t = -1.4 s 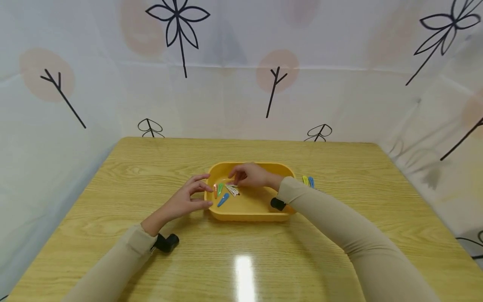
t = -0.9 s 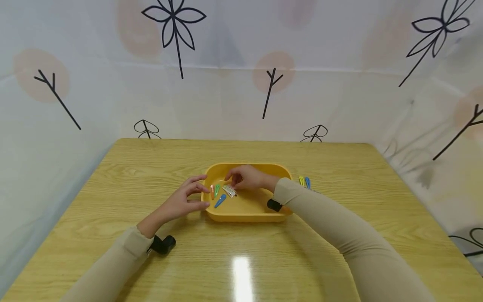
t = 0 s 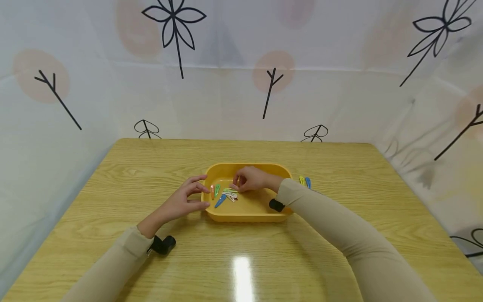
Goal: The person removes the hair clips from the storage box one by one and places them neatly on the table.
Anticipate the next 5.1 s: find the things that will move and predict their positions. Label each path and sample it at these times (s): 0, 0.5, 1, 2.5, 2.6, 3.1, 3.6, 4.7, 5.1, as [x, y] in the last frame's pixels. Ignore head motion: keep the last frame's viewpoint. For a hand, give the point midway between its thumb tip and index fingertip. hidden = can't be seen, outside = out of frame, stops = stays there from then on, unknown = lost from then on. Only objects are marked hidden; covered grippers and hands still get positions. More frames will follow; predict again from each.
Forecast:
pink hair clip: [235, 186] [235, 179] [239, 169] [276, 170] [279, 169] [295, 169] [306, 170] [316, 182] [315, 183]
right hand: [243, 189] [242, 179] [245, 170] [284, 171] [286, 170] [302, 168] [313, 170] [323, 181] [322, 183]

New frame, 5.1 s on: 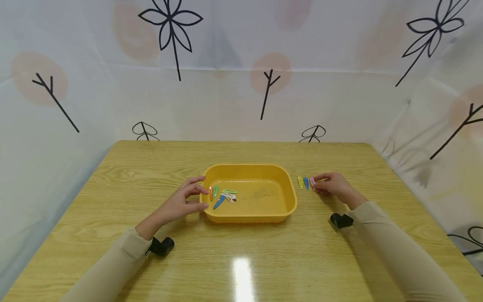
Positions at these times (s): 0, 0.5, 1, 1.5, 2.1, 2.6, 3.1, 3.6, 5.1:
right hand: [320, 183] [320, 183] [325, 176] [323, 164] [308, 159] [296, 158] [281, 157] [268, 161] [236, 186]

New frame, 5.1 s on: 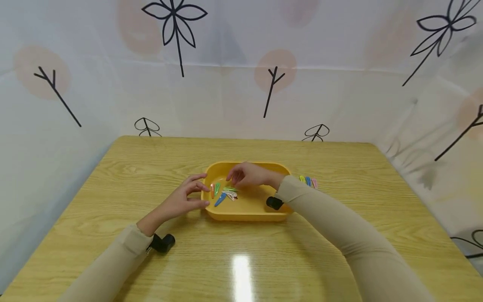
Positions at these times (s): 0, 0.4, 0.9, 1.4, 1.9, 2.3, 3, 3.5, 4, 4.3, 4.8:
light green hair clip: [230, 190] [229, 187] [231, 186] [228, 186] [230, 181] [241, 175] [262, 173] [278, 171] [292, 170] [301, 171] [312, 174]
right hand: [238, 185] [236, 188] [237, 187] [234, 186] [236, 183] [246, 176] [268, 173] [284, 171] [298, 171] [308, 171] [318, 173]

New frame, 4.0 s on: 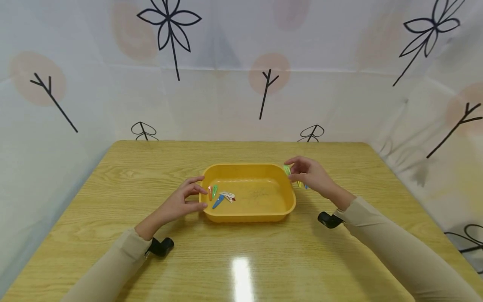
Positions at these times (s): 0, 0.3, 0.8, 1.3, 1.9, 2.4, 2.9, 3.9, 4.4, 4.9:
light green hair clip: [288, 170] [296, 170] [307, 173] [315, 179] [317, 183] stops
right hand: [294, 171] [303, 171] [313, 172] [323, 178] [324, 182] [323, 181] [328, 173] [306, 159] [288, 159] [275, 160]

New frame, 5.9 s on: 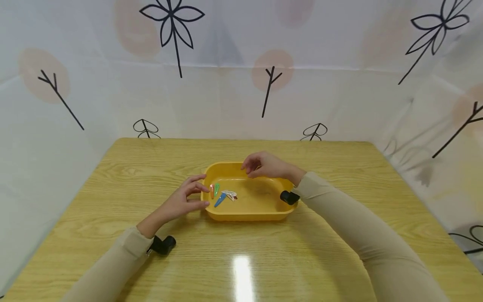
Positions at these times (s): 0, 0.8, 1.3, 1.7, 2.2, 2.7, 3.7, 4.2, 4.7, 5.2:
white hair clip: [231, 194] [231, 194] [230, 193] [233, 191] [237, 181] [236, 180] [254, 167] [269, 168] [282, 170] [295, 170]
pale peach hair clip: [229, 197] [229, 197] [228, 195] [230, 193] [230, 181] stops
right hand: [252, 173] [235, 190] [236, 192] [241, 192] [245, 188] [243, 182] [261, 169] [276, 170] [290, 172] [302, 172]

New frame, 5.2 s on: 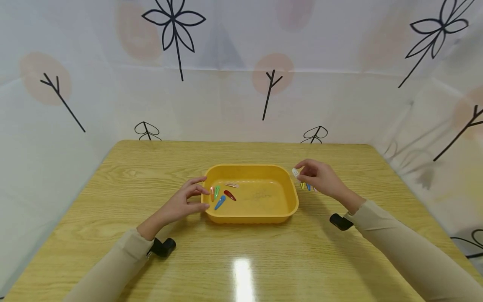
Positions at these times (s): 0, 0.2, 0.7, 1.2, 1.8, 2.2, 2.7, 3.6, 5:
white hair clip: [295, 173] [302, 172] [315, 173] [325, 178] [326, 184] stops
right hand: [303, 174] [309, 173] [323, 174] [333, 178] [334, 183] [333, 185] [333, 185] [336, 169] [297, 159]

